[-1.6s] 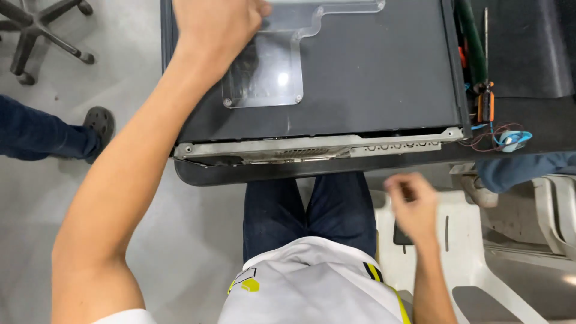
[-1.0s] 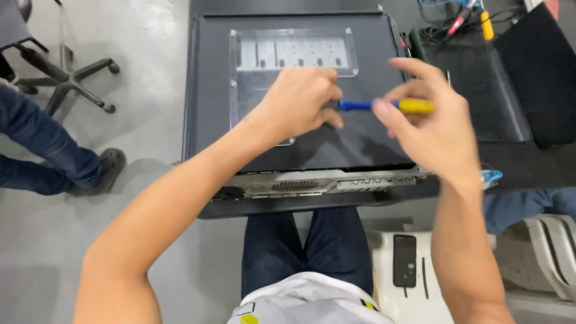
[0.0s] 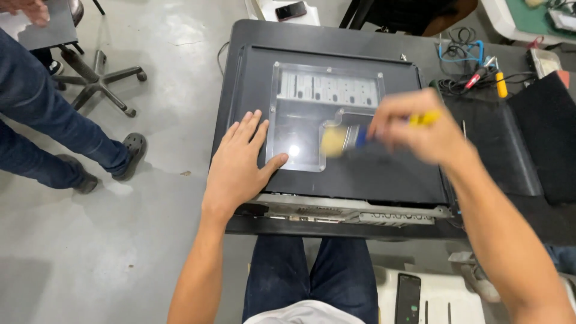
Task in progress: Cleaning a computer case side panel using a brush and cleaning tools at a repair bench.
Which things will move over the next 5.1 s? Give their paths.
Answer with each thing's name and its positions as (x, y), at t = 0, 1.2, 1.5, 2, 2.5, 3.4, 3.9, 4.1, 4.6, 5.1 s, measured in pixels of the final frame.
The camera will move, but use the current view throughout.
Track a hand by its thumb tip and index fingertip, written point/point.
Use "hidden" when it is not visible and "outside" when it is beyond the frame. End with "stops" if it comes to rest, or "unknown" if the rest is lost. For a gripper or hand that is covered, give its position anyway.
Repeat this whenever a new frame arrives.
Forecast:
paintbrush with blue and yellow handle: (373, 133) (261, 103) (257, 90) (255, 94) (268, 170) (335, 154) (500, 177) (453, 89) (303, 47) (288, 87)
left hand: (287, 157)/(266, 124) (232, 136)/(234, 105) (228, 143)/(234, 107) (231, 132)/(230, 103) (236, 123)/(243, 99) (278, 145)/(259, 116) (276, 148)/(260, 119) (276, 151)/(259, 119) (277, 155)/(257, 123) (273, 147)/(258, 121)
right hand: (373, 135)/(378, 142) (256, 100)/(269, 105) (253, 89)/(265, 95) (254, 91)/(261, 96) (268, 181)/(277, 183) (336, 159)/(347, 166) (500, 174)/(497, 176) (462, 79)/(458, 84) (308, 38)/(309, 40) (292, 64)/(289, 68)

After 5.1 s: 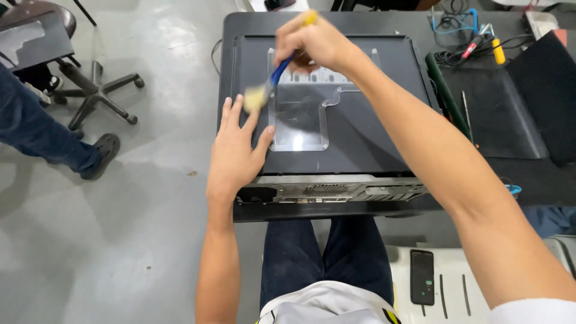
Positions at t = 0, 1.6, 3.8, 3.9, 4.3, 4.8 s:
paintbrush with blue and yellow handle: (281, 68) (374, 119) hidden (508, 75) (454, 92) (442, 146)
left hand: (272, 127)/(255, 105) (274, 129)/(261, 106) (275, 129)/(262, 107) (276, 130)/(262, 107) (279, 134)/(265, 111) (410, 141)/(410, 121)
right hand: (283, 44)/(281, 49) (366, 134)/(369, 134) unknown

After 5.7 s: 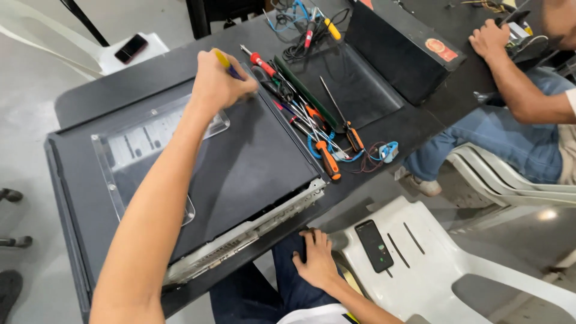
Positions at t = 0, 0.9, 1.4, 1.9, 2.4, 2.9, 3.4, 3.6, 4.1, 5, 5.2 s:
paintbrush with blue and yellow handle: (234, 72) (227, 52) (245, 69) (270, 116) (285, 142) (268, 153) (226, 177) (218, 183) (157, 211) (56, 167) (45, 123)
left hand: (243, 81)/(238, 83) (234, 66)/(225, 70) (251, 76)/(233, 78) (287, 123)/(272, 129) (301, 154)/(284, 150) (284, 161)/(265, 160) (244, 182)/(227, 194) (233, 185)/(217, 199) (168, 205)/(149, 229) (71, 165)/(63, 182) (37, 108)/(34, 121)
right hand: (296, 251)/(300, 234) (293, 249)/(299, 235) (293, 250)/(298, 235) (292, 250)/(298, 235) (292, 250)/(297, 234) (294, 252)/(299, 235) (293, 251)/(299, 233) (294, 251)/(299, 234) (294, 259)/(301, 240) (302, 255)/(310, 242) (303, 255)/(310, 242)

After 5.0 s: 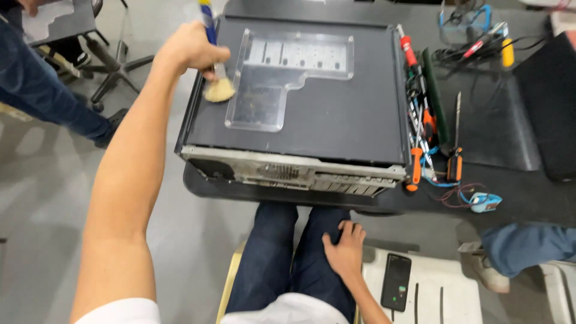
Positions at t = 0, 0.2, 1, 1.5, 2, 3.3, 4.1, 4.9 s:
paintbrush with blue and yellow handle: (212, 45) (222, 13) (276, 8) outside outside outside outside (217, 9)
left hand: (221, 49)/(210, 58) outside/(217, 8) (288, 10)/(275, 19) (288, 41)/(276, 14) (215, 28)/(207, 39) (201, 40)/(200, 63) (204, 48)/(200, 67) (181, 40)/(204, 61)
right hand: (327, 237)/(341, 232) (327, 238)/(340, 232) (313, 198)/(316, 209) outside/(294, 5) outside outside outside (208, 11)/(214, 15)

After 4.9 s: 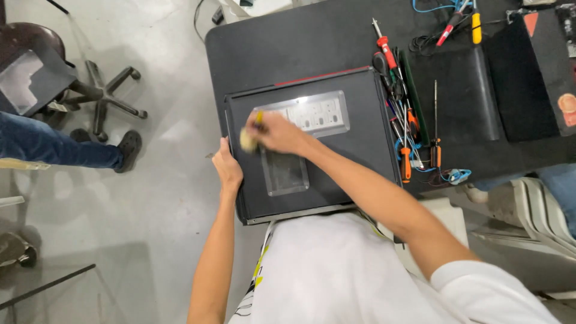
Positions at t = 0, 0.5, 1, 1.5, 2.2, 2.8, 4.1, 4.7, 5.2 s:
paintbrush with blue and yellow handle: (254, 129) (364, 176) (373, 128) (367, 110) (357, 129) (365, 124) (337, 122) (348, 104) (335, 132)
left hand: (222, 140)/(236, 138) (233, 137)/(230, 137) (248, 137)/(242, 134) (250, 136)/(229, 133) (248, 137)/(229, 135) (247, 137)/(229, 135) (246, 138)/(228, 136) (247, 135)/(229, 136) (242, 133)/(230, 136)
right hand: (249, 135)/(253, 133) (358, 180)/(359, 179) (365, 128)/(370, 133) (354, 115)/(354, 121) (352, 130)/(353, 131) (346, 130)/(350, 130) (327, 124)/(328, 127) (335, 109)/(334, 113) (325, 126)/(328, 130)

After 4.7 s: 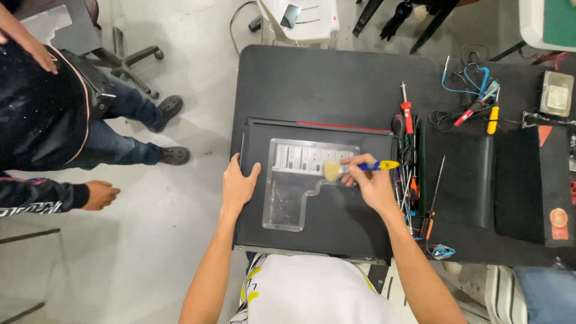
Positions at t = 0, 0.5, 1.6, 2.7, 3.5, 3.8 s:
paintbrush with blue and yellow handle: (361, 167) (342, 190) (344, 186) (253, 138) (259, 159) (258, 186)
left hand: (256, 164)/(237, 157) (251, 160)/(239, 157) (255, 161)/(238, 157) (243, 159)/(237, 157) (235, 162)/(239, 156) (235, 161)/(240, 155)
right hand: (347, 168)/(345, 171) (334, 182)/(336, 186) (339, 179)/(340, 184) (246, 139)/(249, 142) (252, 169)/(258, 170) (254, 181)/(256, 181)

